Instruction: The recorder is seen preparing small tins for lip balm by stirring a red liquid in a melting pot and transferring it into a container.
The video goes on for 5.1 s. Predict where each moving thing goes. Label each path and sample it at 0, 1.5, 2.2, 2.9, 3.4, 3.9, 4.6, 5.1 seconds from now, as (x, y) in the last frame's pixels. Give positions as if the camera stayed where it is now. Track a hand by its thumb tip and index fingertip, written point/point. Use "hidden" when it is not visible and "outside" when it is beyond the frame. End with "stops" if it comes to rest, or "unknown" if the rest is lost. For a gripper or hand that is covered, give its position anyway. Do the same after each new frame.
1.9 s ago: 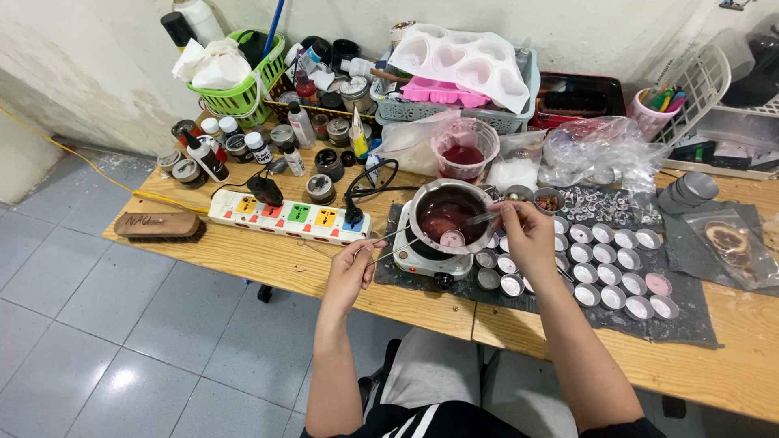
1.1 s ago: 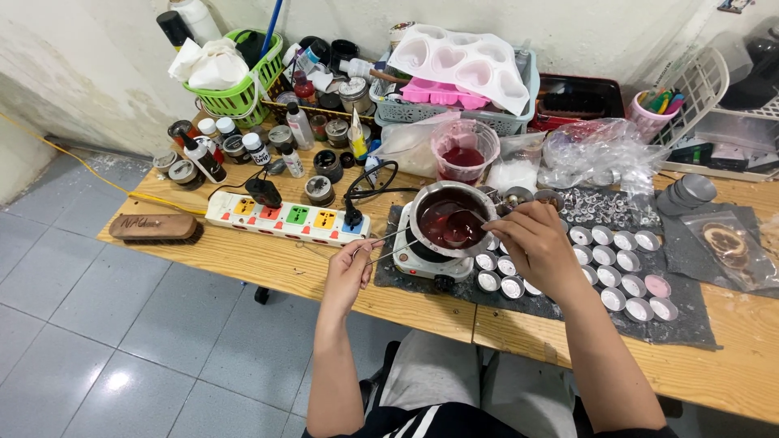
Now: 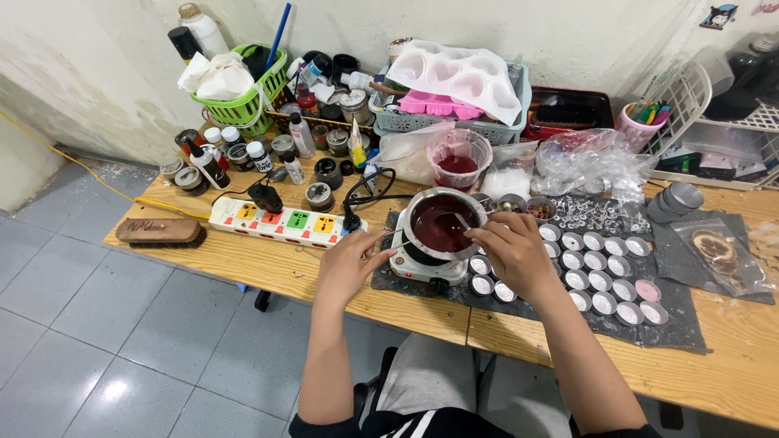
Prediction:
left hand: (394, 253)/(384, 233) (400, 268)/(387, 246) (403, 272)/(389, 253) (397, 271)/(382, 252) stops
right hand: (476, 242)/(470, 231) (485, 255)/(476, 243) (478, 255)/(467, 246) (492, 252)/(482, 243) (491, 255)/(478, 245) (481, 252)/(472, 242) stops

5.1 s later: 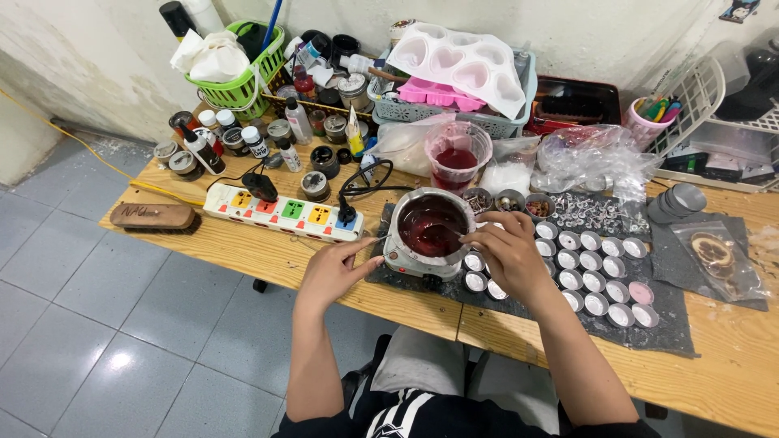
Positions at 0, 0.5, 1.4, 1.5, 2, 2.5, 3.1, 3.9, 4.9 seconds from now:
right hand: (471, 245)/(465, 238) (470, 246)/(464, 239) (464, 253)/(456, 241) (473, 250)/(466, 241) (472, 248)/(467, 241) (471, 247)/(466, 239) (468, 243)/(466, 235) (464, 244)/(460, 235) (487, 221)/(477, 220)

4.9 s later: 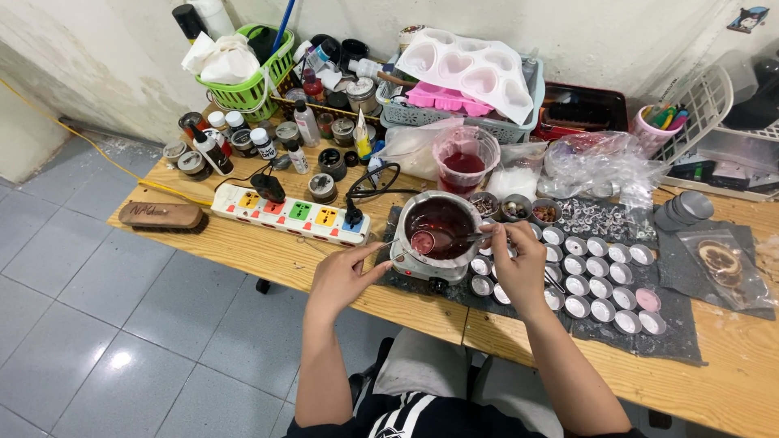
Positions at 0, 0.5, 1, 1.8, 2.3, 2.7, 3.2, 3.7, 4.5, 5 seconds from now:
metal tweezers: (554, 282) (554, 282) (554, 282) (467, 238) (451, 236) (451, 233) (451, 225) (450, 229) (452, 228) (469, 217)
small round aluminium tin: (422, 242) (432, 246) hidden hidden hidden hidden hidden (428, 235) (429, 233) (444, 228)
right hand: (495, 227)/(485, 226) (490, 234)/(479, 234) (550, 240)/(552, 234) (495, 253)/(486, 235) (458, 240)/(458, 237) (462, 237)/(461, 231) (468, 228)/(464, 223) (463, 230)/(460, 227) (466, 230)/(463, 225) (491, 220)/(485, 219)

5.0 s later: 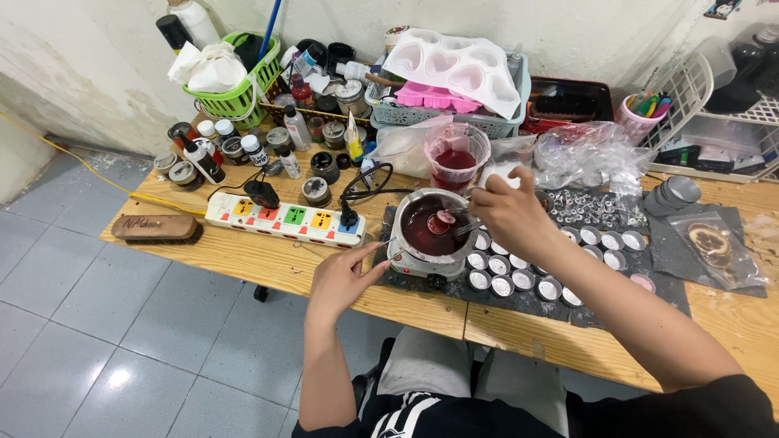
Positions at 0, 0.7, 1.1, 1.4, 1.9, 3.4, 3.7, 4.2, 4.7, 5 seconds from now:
metal tweezers: (461, 211) (455, 219) (473, 207) (486, 210) (488, 218) (495, 225) (494, 228) (497, 233) (601, 263) (676, 268)
small round aluminium tin: (438, 224) (439, 220) (443, 214) (456, 211) (456, 213) (463, 218) (462, 218) (465, 218) (577, 252) (654, 253)
right hand: (484, 212)/(478, 212) (467, 227)/(464, 225) (483, 206)/(483, 206) (506, 209)/(500, 209) (504, 220)/(497, 221) (509, 230)/(505, 226) (515, 237)/(508, 236) (509, 243)/(503, 241) (593, 263)/(592, 259) (680, 276)/(682, 274)

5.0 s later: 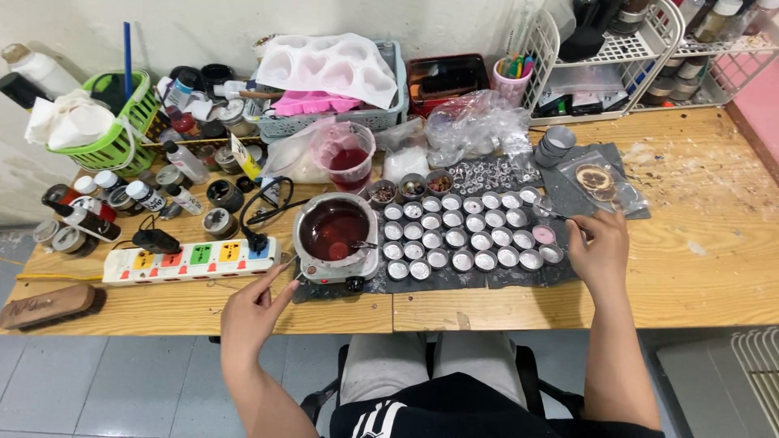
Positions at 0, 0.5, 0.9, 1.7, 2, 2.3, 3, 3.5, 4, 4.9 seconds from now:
metal spoon: (364, 245) (364, 245) (364, 245) (349, 239) (341, 236) (342, 226) (348, 230) (330, 233) (330, 232) (340, 228)
metal tweezers: (561, 218) (560, 216) (489, 233) (471, 252) stops
small round aluminium tin: (543, 208) (536, 214) (531, 222) stops
left hand: (299, 288)/(284, 270) (306, 298)/(295, 281) (324, 308)/(317, 287) (308, 304)/(299, 278) stops
right hand: (570, 223)/(572, 221) (562, 221)/(569, 218) (493, 240)/(496, 231) (371, 237)/(360, 228) (378, 242)/(367, 237) (373, 240)/(360, 231) (369, 231)/(362, 224) (359, 250)/(346, 240) (357, 251)/(343, 239) (369, 237)/(356, 228)

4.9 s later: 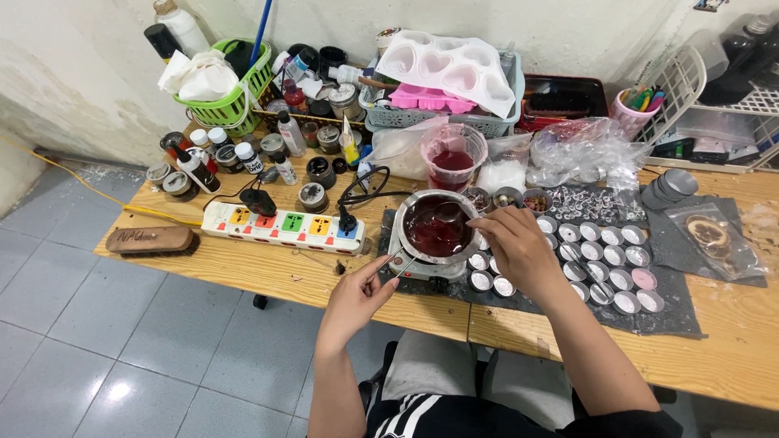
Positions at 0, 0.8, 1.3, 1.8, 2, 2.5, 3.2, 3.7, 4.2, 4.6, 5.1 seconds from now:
metal spoon: (463, 218) (459, 222) (462, 221) (460, 221) (459, 224) (469, 214) (469, 233) (464, 220) (468, 237) (468, 235) (464, 241)
right hand: (482, 234)/(473, 222) (476, 235)/(471, 227) (477, 227)/(472, 220) (477, 238)/(469, 229) (481, 237)/(477, 228) (494, 235)/(486, 228) (493, 220)/(481, 220) (484, 234)/(475, 225) (494, 222)/(480, 226) (501, 220)/(488, 222) (499, 248)/(490, 245)

